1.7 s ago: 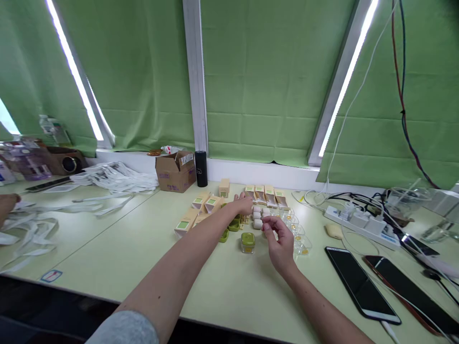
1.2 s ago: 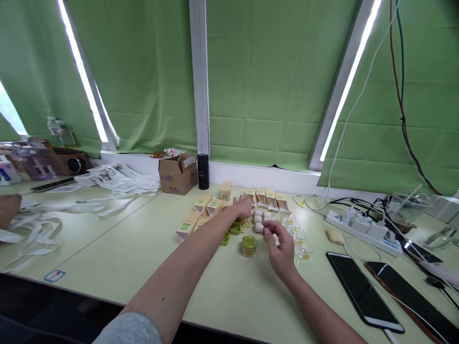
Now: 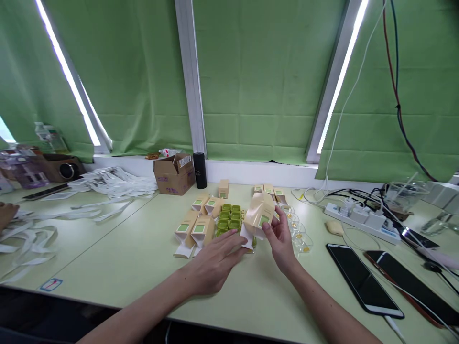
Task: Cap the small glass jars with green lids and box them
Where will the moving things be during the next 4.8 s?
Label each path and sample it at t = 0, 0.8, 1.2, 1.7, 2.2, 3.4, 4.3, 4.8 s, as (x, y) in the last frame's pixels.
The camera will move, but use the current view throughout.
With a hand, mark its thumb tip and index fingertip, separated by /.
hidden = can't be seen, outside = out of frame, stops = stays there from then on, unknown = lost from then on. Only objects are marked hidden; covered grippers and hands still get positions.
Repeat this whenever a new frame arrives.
small tan carton with green label: (259, 215) (252, 228) (241, 231) (237, 211) (234, 214) (240, 219) stops
left hand: (231, 262)/(253, 254) (238, 223)/(246, 214) (231, 222)/(239, 219) (240, 223)/(233, 207) (239, 219)/(230, 205) (245, 230)/(245, 213) stops
right hand: (266, 222)/(271, 206) (259, 236)/(261, 220) (263, 231)/(262, 216) (260, 232)/(261, 216) (257, 232)/(259, 214) (259, 231)/(256, 213) (258, 230)/(255, 214) (258, 227)/(257, 214)

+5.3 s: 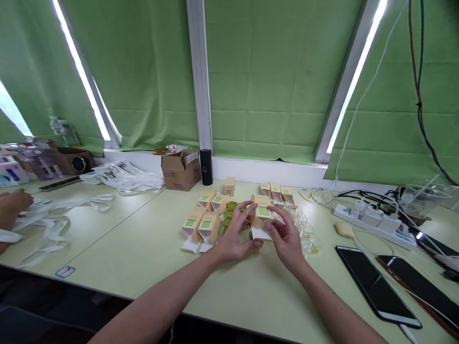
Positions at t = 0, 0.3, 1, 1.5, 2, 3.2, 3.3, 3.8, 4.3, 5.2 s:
small tan carton with green label: (262, 215) (260, 214) (257, 213) (256, 213) (257, 212) (256, 204) (257, 204) (245, 206) (244, 210) (249, 222)
small glass jar with green lid: (256, 246) (256, 246) (256, 246) (256, 246) (256, 246) (256, 246) (256, 246) (256, 246) (256, 241) (271, 222)
left hand: (263, 244)/(258, 206) (257, 232)/(256, 207) (252, 226)/(252, 209) (252, 225)/(251, 210) (256, 230)/(252, 210) (251, 221)/(251, 203) (249, 219)/(249, 203) (247, 214)/(236, 199) (243, 214)/(237, 200) (245, 221)/(244, 207)
right hand: (269, 223)/(269, 209) (272, 224)/(267, 210) (267, 229)/(263, 214) (264, 231)/(263, 214) (264, 229)/(263, 213) (260, 232)/(261, 209) (260, 233)/(264, 207) (260, 237)/(251, 233) (265, 247)/(256, 233) (275, 227)/(275, 215)

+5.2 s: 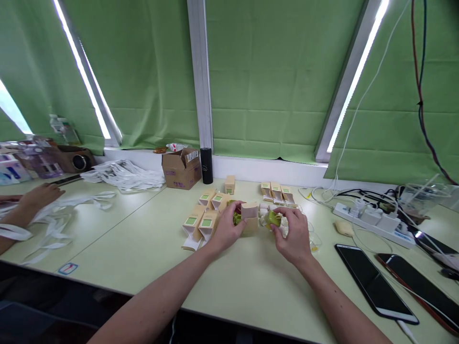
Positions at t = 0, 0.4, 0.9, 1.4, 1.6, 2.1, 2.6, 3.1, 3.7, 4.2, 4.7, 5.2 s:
small tan carton with green label: (250, 220) (257, 232) (258, 232) (257, 234) (258, 236) (257, 239) stops
small glass jar with green lid: (272, 220) (276, 218) (277, 218) (274, 218) (271, 219) (264, 221) (263, 223) (261, 226) (258, 229) (256, 234) stops
left hand: (246, 219)/(245, 206) (254, 234)/(254, 217) (255, 228)/(258, 229) (255, 224)/(260, 220) (256, 224)/(261, 221) (254, 225)/(258, 212) (249, 226)/(256, 210) (247, 227)/(256, 210) (247, 227)/(256, 209) (247, 226)/(256, 209) (249, 222)/(256, 210) (254, 227)/(255, 210)
right hand: (275, 225)/(275, 213) (279, 223)/(281, 210) (278, 223)/(284, 210) (277, 225)/(283, 212) (274, 227)/(278, 212) (269, 228)/(269, 214) (266, 229)/(265, 217) (264, 232)/(262, 219) (261, 235)/(259, 231) (265, 230)/(261, 232) (271, 221)/(270, 218) (267, 224)/(269, 217)

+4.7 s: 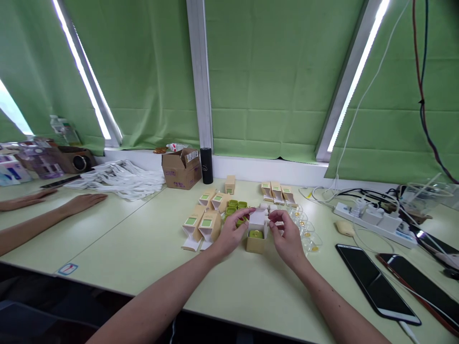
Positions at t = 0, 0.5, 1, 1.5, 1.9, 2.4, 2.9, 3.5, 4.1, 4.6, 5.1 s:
left hand: (249, 222)/(256, 210) (254, 227)/(255, 210) (252, 230)/(255, 212) (253, 229)/(251, 215) (251, 230)/(254, 227) (247, 230)/(255, 228) (252, 229)/(254, 233) (253, 227)/(253, 238) (252, 223)/(255, 225) (248, 220)/(253, 220) (249, 223)/(255, 218)
right hand: (271, 221)/(270, 218) (267, 224)/(269, 216) (263, 227)/(265, 217) (260, 229)/(263, 219) (262, 230)/(262, 219) (264, 231)/(262, 231) (264, 236)/(263, 237) (264, 237)/(265, 241) (266, 245)/(259, 232) (270, 240)/(261, 225) (269, 240)/(259, 224)

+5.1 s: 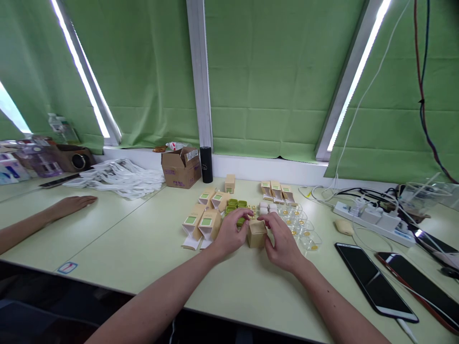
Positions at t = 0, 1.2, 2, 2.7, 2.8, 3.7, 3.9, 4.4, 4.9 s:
small tan carton with green label: (257, 233) (262, 233) (247, 184) (240, 186) (240, 186) (240, 182) stops
left hand: (249, 222)/(255, 217) (258, 239)/(267, 222) (243, 189)/(250, 177) (250, 204)/(249, 194) (250, 204)/(249, 193) (250, 197)/(247, 182) (252, 196)/(247, 181) (254, 193)/(253, 183) (227, 224)/(230, 222)
right hand: (269, 239)/(259, 223) (272, 240)/(266, 236) (273, 242)/(265, 236) (272, 243)/(264, 234) (272, 243)/(264, 234) (270, 244)/(263, 234) (271, 243)/(263, 234) (270, 243)/(262, 234) (263, 241)/(259, 240)

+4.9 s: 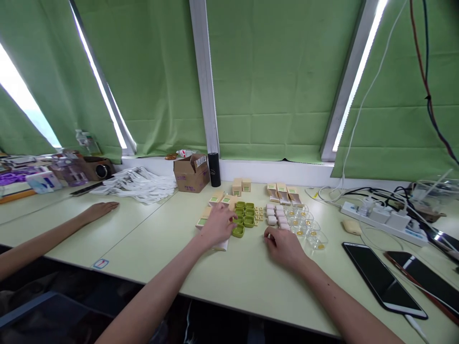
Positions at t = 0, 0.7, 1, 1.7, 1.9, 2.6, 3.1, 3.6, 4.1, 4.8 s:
green square lid: (237, 231) (256, 209) (262, 213) (264, 217) (262, 219) (253, 207) (252, 206) (253, 208) (257, 213) (258, 214)
tiny gold piece: hidden hidden hidden hidden hidden hidden (260, 221) (258, 230) (272, 216) (269, 217)
left hand: (236, 224)/(238, 223) (255, 210)/(252, 213) (260, 209)/(261, 213) (254, 222)/(269, 214) (256, 222)/(266, 212) (257, 217)/(249, 201) (256, 216)/(248, 201) (257, 217)/(250, 202) (261, 221)/(255, 207) (257, 215)/(260, 209)
right hand: (270, 240)/(267, 240) (264, 228)/(267, 206) (263, 220)/(267, 205) (262, 222)/(264, 208) (264, 223)/(265, 209) (258, 237)/(255, 232) (263, 233)/(258, 234) (261, 228)/(260, 230) (275, 214)/(274, 218) (270, 218)/(272, 216)

